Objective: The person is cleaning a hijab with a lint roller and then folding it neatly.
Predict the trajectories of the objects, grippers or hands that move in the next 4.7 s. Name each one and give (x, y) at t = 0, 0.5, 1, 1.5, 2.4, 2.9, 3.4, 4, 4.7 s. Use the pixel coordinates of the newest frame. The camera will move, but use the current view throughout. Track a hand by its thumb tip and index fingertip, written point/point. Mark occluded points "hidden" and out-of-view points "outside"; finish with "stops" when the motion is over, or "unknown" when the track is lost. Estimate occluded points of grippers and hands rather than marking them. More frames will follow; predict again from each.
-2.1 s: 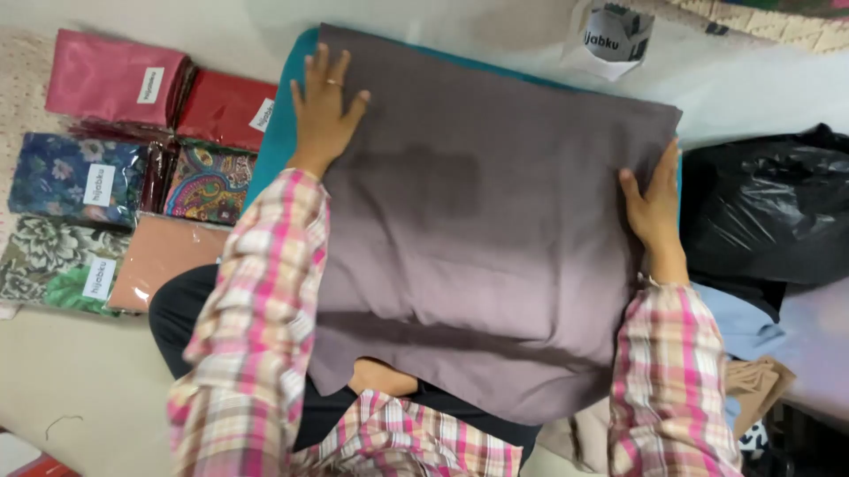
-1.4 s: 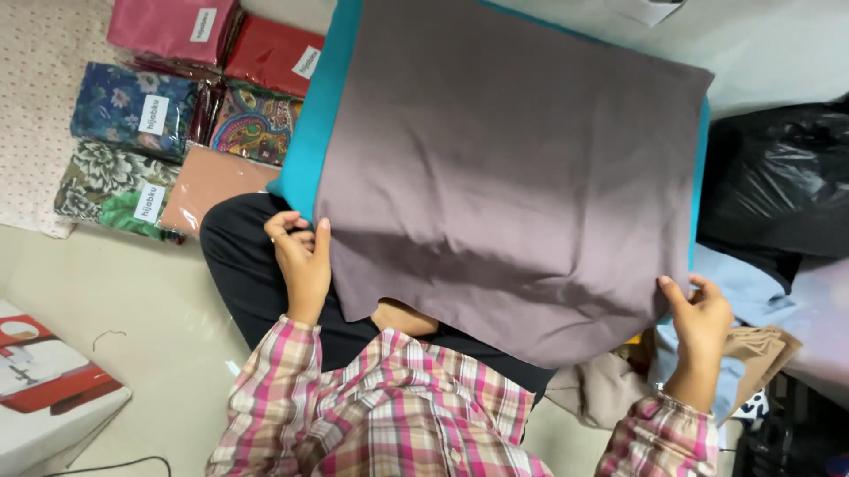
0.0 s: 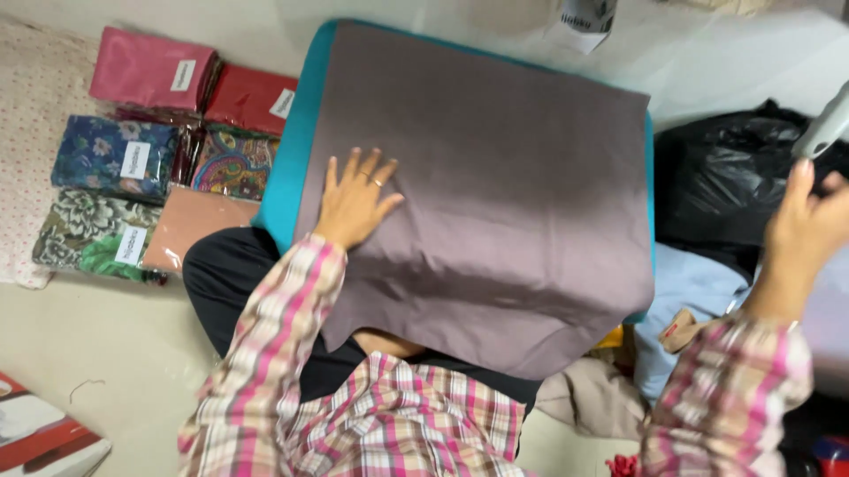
white and gray lint roller: (836, 113) (627, 154) (440, 191) (375, 52) (491, 69) (549, 183) (594, 131) (627, 134) (625, 223)
left hand: (400, 198)/(394, 162) (375, 165)/(368, 130) (361, 143)/(348, 116) (343, 137)/(323, 105) (381, 159)/(363, 123) (376, 160)/(361, 125) stops
right hand: (804, 164)/(825, 179) (829, 116)/(826, 128) (465, 242)/(458, 204) (382, 84)/(385, 55) (482, 101)/(496, 102) (545, 230)/(558, 197) (582, 174)/(603, 148) (620, 180)/(636, 147) (626, 274)/(640, 237)

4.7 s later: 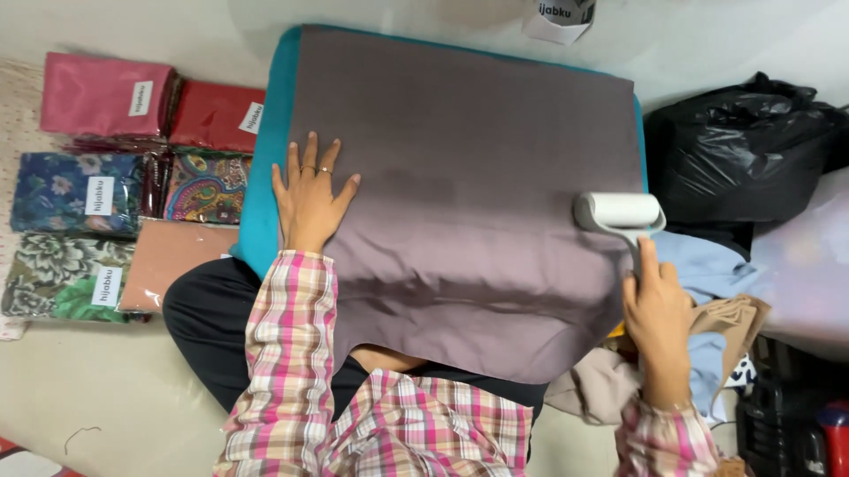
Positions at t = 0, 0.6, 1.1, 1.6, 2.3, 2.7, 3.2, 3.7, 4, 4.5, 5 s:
white and gray lint roller: (626, 225) (600, 77) (608, 222) (614, 85) (616, 262) (512, 107) (522, 180) (369, 123) (326, 64) (403, 181) (577, 199)
left hand: (357, 176)/(337, 143) (357, 178)/(336, 145) (358, 176)/(337, 143) (357, 179)/(337, 146) (346, 187)/(333, 147) (338, 180)/(334, 152) (318, 172)/(326, 146) (317, 172)/(308, 142) (319, 170)/(305, 143) (332, 170)/(312, 140) (343, 180)/(311, 139)
right hand: (631, 277)/(642, 238) (594, 105)/(607, 83) (605, 262)/(622, 236) (608, 109)/(624, 93) (627, 307)/(637, 274) (520, 143)/(525, 117) (532, 223)/(538, 190) (390, 160)/(386, 128) (343, 96)/(341, 63) (418, 228)/(418, 189) (574, 244)/(590, 215)

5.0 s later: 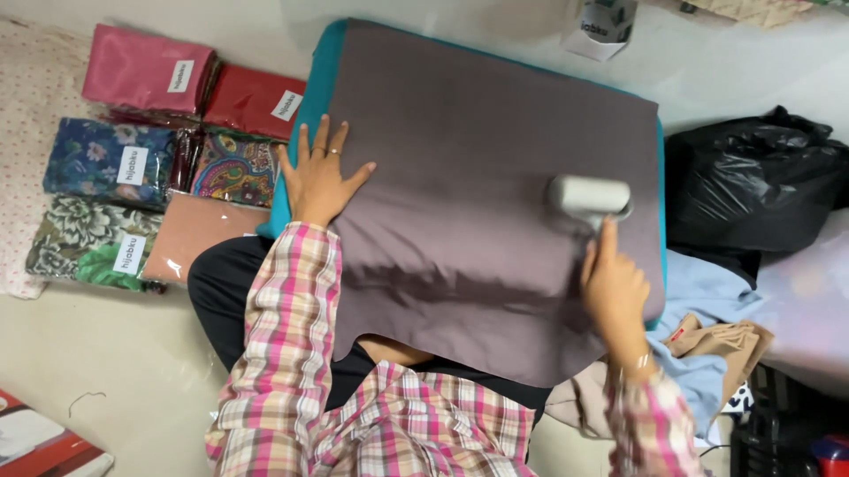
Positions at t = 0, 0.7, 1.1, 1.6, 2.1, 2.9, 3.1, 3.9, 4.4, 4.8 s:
white and gray lint roller: (596, 208) (650, 131) (655, 254) (656, 185) (647, 108) (574, 218) (558, 141) outside outside outside
left hand: (372, 168)/(345, 126) (367, 165)/(344, 127) (367, 161)/(343, 125) (367, 160)/(343, 126) (367, 164)/(343, 128) (367, 163)/(343, 127) (367, 164)/(343, 128) (367, 165)/(344, 129) (370, 161)/(344, 126) (363, 103)/(325, 83)
right hand: (589, 250)/(606, 224) (632, 162)/(650, 143) (634, 294)/(652, 267) (635, 218)/(651, 195) (629, 136)/(647, 118) (576, 257)/(581, 224) (552, 178)/(560, 152) outside outside/(844, 124) (663, 158)/(668, 148)

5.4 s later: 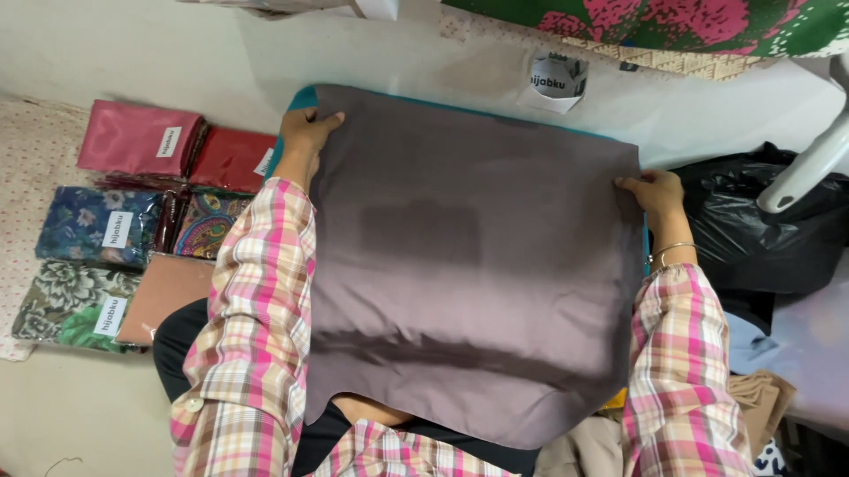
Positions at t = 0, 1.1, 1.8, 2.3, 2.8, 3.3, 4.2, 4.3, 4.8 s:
mauve hijab: (471, 265) (453, 323) (448, 317) (443, 326) (418, 391) (427, 257) (443, 228) (442, 229) (434, 238)
left hand: (342, 114)/(318, 111) (237, 285)/(265, 282) (284, 223)/(276, 203) (263, 219)/(257, 204) outside (157, 42)/(86, 52) (286, 80)/(282, 75) (300, 97)/(286, 78) (263, 278)/(241, 252)
right hand: (613, 180)/(631, 177) (652, 324)/(658, 317) (628, 283)/(658, 262) (668, 273)/(682, 255) unknown

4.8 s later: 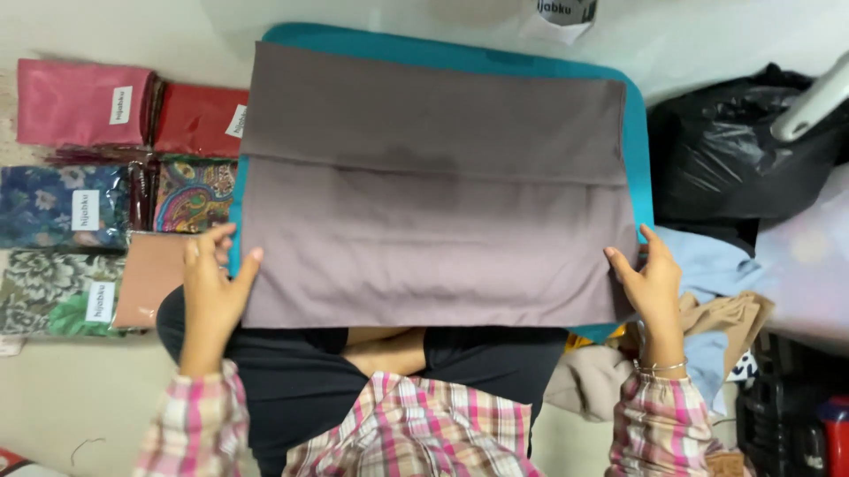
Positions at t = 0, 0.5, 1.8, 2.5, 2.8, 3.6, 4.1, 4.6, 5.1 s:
mauve hijab: (435, 196) (440, 199) (446, 200) (454, 197) stops
white and gray lint roller: (825, 93) (825, 93) (825, 93) (825, 93) (800, 112) (506, 211) (242, 298) (230, 219) (244, 110)
left hand: (258, 256)/(230, 230) (257, 287)/(249, 282) (271, 136)/(277, 138) (269, 190)/(267, 182) (311, 162)/(298, 141) (276, 126)/(271, 102) (269, 76)/(266, 32) (282, 144)/(247, 94) (275, 151)/(252, 108)
right hand: (610, 251)/(643, 228) (638, 271)/(656, 247) (633, 166)/(617, 148) (664, 185)/(645, 167) (820, 105)/(789, 104) (625, 186)/(661, 138) (492, 249)/(491, 204) (410, 201)/(399, 161) (336, 118)/(327, 86)

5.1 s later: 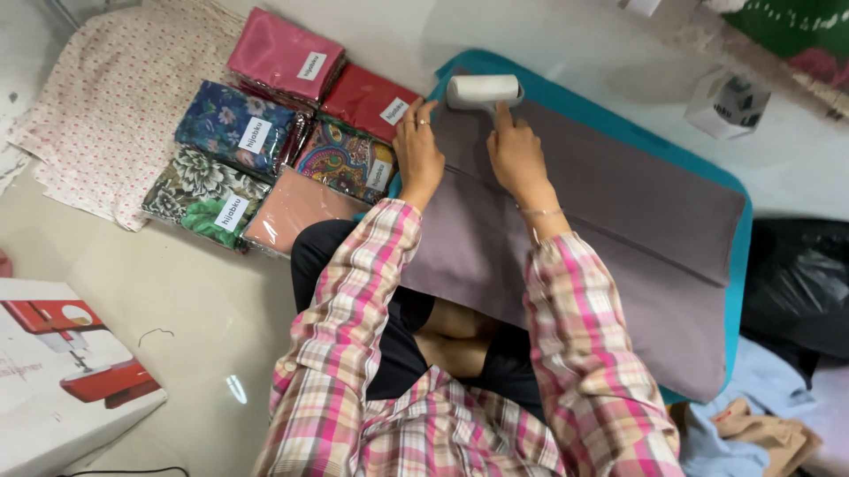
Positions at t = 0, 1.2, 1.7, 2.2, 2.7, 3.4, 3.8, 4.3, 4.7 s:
white and gray lint roller: (487, 101) (519, 113) (559, 146) (581, 192) (619, 218) (676, 252) (723, 197) (716, 281) (720, 211)
left hand: (429, 143)/(434, 103) (431, 158)/(451, 99) (468, 149)/(455, 117) (464, 147)/(450, 113) (460, 144)/(444, 111) stops
right hand: (497, 134)/(499, 107) (514, 154)/(527, 122) (545, 183)/(563, 157) (568, 230)/(587, 202) (606, 252)/(623, 228) (653, 282)/(675, 260) (708, 224)/(721, 206) (688, 312)/(712, 292) (699, 242)/(719, 223)

